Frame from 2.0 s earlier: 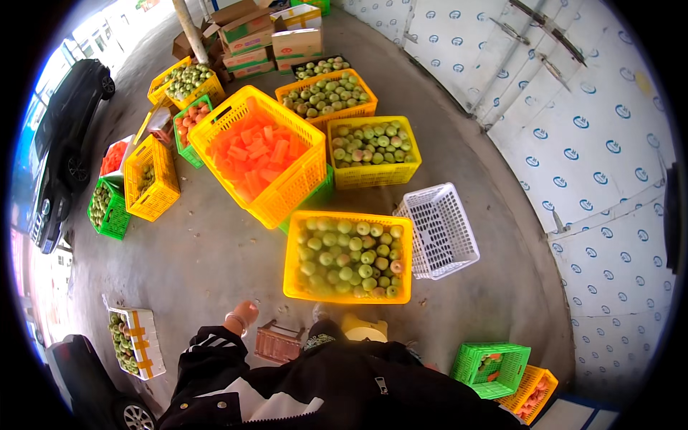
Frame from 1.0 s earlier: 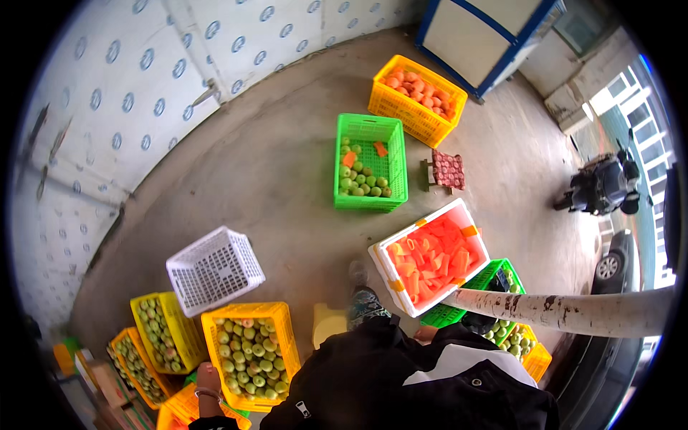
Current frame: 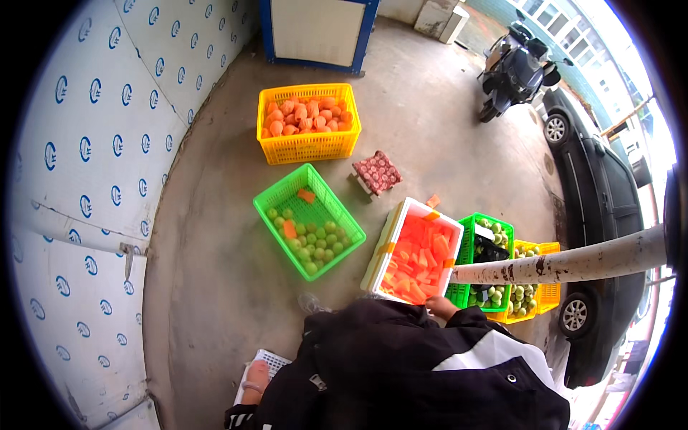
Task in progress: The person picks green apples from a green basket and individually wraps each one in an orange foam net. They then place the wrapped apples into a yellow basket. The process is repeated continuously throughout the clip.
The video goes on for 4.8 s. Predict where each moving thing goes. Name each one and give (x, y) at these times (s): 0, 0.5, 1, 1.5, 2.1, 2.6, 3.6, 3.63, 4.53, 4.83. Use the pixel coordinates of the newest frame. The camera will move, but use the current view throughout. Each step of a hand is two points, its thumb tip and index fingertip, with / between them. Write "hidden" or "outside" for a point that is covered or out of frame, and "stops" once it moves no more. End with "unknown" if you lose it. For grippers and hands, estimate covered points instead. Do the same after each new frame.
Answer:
small folding stool with red patterned seat: (376, 174) (376, 174) (376, 174) (376, 174) (376, 174) (376, 174) (376, 174) (376, 174) (377, 189) (365, 185)
left hand: (263, 364)/(262, 361) (253, 367)/(254, 370) (314, 302)/(314, 303) (394, 212)/(398, 219) (408, 192)/(405, 192) (421, 165)/(422, 159) (373, 169)/(374, 174) (368, 174)/(369, 178) (345, 199)/(335, 204) (340, 210)/(338, 212)
right hand: (425, 305)/(425, 303) (409, 265)/(412, 256) (362, 169)/(358, 164) (334, 199)/(329, 203) (344, 199)/(338, 203) (349, 151)/(345, 154) (351, 152)/(348, 160) (355, 155)/(352, 163) (367, 196)/(364, 200) (358, 185)/(356, 187)

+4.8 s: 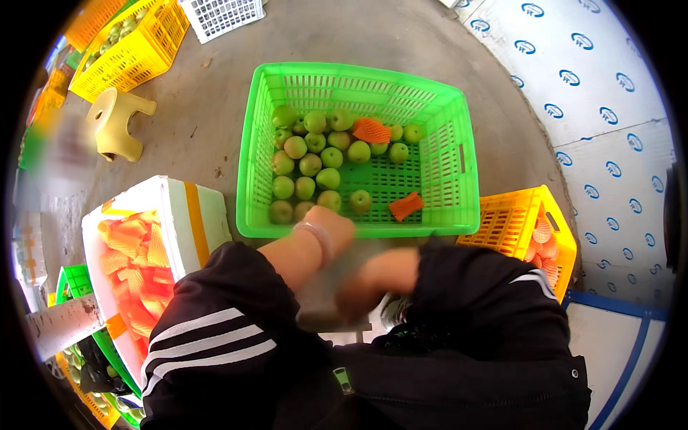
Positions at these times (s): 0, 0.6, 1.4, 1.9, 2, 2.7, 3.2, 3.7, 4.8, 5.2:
green plastic basket of apples: (358, 153) (349, 167) (358, 192) stops
bunch of orange foam nets: hidden hidden hidden (130, 314) (117, 322) (364, 218) (381, 225) stops
orange foam net: hidden hidden hidden hidden hidden hidden hidden (393, 199) (419, 233) (398, 234)
left hand: (333, 237)/(332, 232) (310, 259)/(310, 239) (185, 295)/(165, 290) (141, 314)/(138, 307) (124, 323)/(121, 314) (387, 228)/(393, 196) (362, 220)/(352, 204) (355, 171)/(347, 172) (417, 248)/(409, 232) (387, 219)/(376, 207)
right hand: (351, 315)/(352, 307) (406, 266)/(401, 254) (413, 294)/(414, 278) (371, 269)/(366, 254) (385, 318)/(359, 313) (482, 321)/(452, 303) (402, 211)/(400, 197) (405, 202)/(408, 197) (428, 230)/(410, 231) (418, 251)/(411, 230)

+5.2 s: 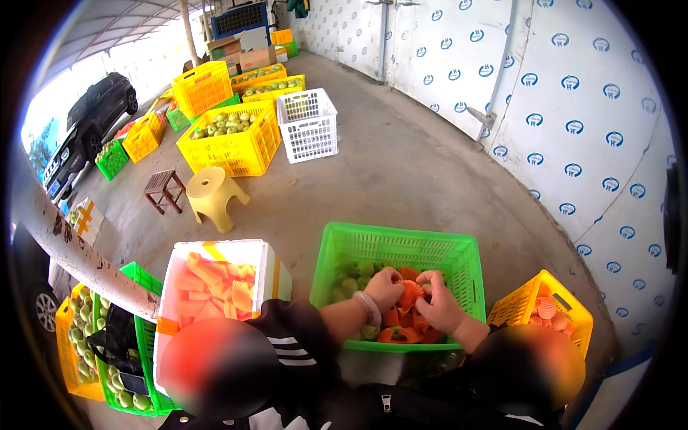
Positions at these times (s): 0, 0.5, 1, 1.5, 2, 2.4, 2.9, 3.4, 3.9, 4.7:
orange foam net: (410, 292) (413, 280) (453, 257) (456, 273) (453, 275) (452, 262) (435, 315) (429, 276) (423, 284) (544, 310)
green apple: hidden hidden hidden (372, 312) (422, 279) (436, 270) (452, 331) (429, 278) (423, 286) (543, 312)
left hand: (405, 286)/(400, 282) (419, 303)/(413, 293) (411, 260)/(408, 262) (372, 322)/(377, 319) (420, 292)/(423, 269) (422, 278)/(425, 257) (425, 323)/(450, 307) (424, 293)/(420, 282) (423, 304)/(435, 270) (383, 268)/(383, 250)
right hand: (418, 297)/(415, 285) (428, 288)/(414, 293) (467, 252)/(448, 243) (468, 266)/(456, 260) (452, 270)/(441, 267) (440, 282)/(433, 260) (471, 342)/(426, 314) (431, 287)/(432, 259) (420, 297)/(418, 271) (528, 315)/(535, 313)

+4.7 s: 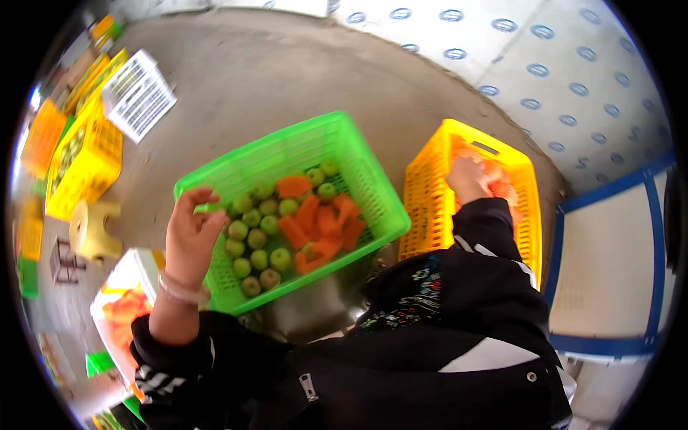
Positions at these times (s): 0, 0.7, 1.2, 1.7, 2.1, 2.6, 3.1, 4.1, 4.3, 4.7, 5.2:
orange foam net: hidden (296, 228) (248, 211) (174, 226) (188, 201) (172, 189) (308, 258) (188, 180) (198, 178) (195, 233) (202, 220)
green apple with a red blush: (310, 250) (310, 250) (310, 250) (310, 250) (310, 250) (310, 250) (313, 259) (191, 199) (198, 198) (212, 228) (217, 227)
left hand: (221, 215)/(212, 192) (188, 201)/(189, 197) (207, 211)/(208, 211) (163, 220)/(172, 220) (175, 203)/(173, 201) (200, 199)/(193, 193) (208, 217)/(203, 210) (205, 210)/(188, 179) (204, 212)/(194, 175) (177, 228)/(208, 197) (194, 236)/(213, 198)
right hand: (451, 174)/(459, 168) (293, 225)/(289, 220) (251, 205)/(251, 197) (172, 213)/(170, 212) (207, 205)/(190, 191) (199, 169)/(186, 181) (319, 257)/(310, 255) (195, 209)/(182, 185) (199, 208)/(192, 184) (242, 198)/(194, 200) (241, 197)/(197, 195)

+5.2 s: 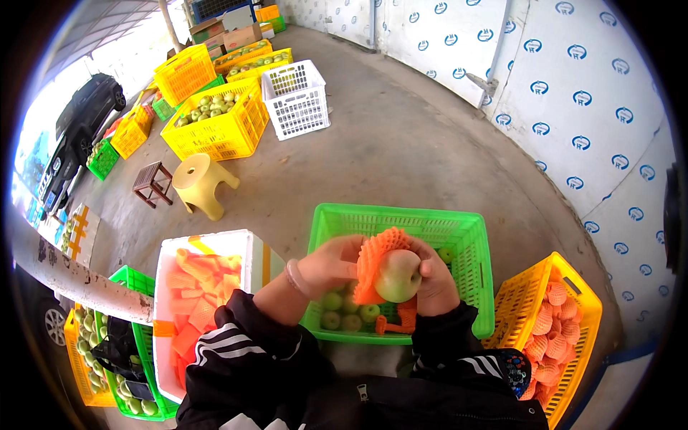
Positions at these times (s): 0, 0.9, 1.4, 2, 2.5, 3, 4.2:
orange foam net: (376, 261) (383, 214) (383, 250) (368, 251) (364, 249) (561, 299) (563, 303)
green apple with a red blush: (397, 275) (381, 218) (372, 254) (361, 256) (358, 252) (561, 300) (563, 303)
left hand: (365, 270)/(384, 246) (369, 258)/(376, 230) (349, 230)/(374, 229) (339, 229)/(365, 226) (329, 226)/(350, 228) (316, 232)/(331, 229) (388, 333)/(383, 327)
right hand: (426, 265)/(380, 240) (396, 225)/(396, 197) (365, 251)/(379, 225) (382, 240)/(379, 252) (351, 255)/(357, 223) (554, 310)/(559, 289) (524, 350)/(517, 347)

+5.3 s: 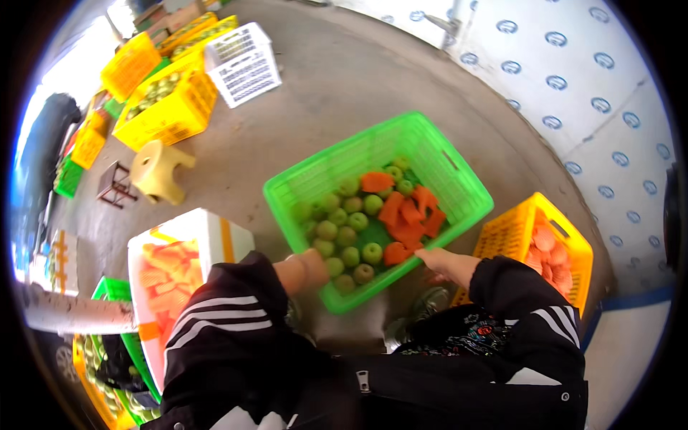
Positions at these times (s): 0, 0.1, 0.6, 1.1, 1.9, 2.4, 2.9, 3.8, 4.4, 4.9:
green plastic basket of apples: (376, 211) (379, 215) (372, 206) (369, 210) (371, 216) (381, 218) (374, 228) stops
orange foam net: hidden hidden hidden hidden hidden hidden hidden (401, 205) (424, 243) (419, 242)
left hand: (320, 284)/(320, 283) (329, 299)/(329, 298) (405, 306)/(404, 292) (364, 296)/(362, 287) (356, 307)/(359, 298) (364, 305)/(367, 298) (365, 327)/(365, 324) (403, 224)/(400, 216) (426, 217)/(415, 219) (412, 236)/(406, 227)
right hand: (418, 255)/(425, 262) (428, 246)/(442, 249) (439, 222)/(452, 206) (470, 282)/(473, 270) (479, 299)/(482, 294) (503, 294)/(495, 291) (449, 246)/(454, 244) (394, 212)/(399, 207) (434, 219)/(425, 198) (433, 248)/(421, 232)

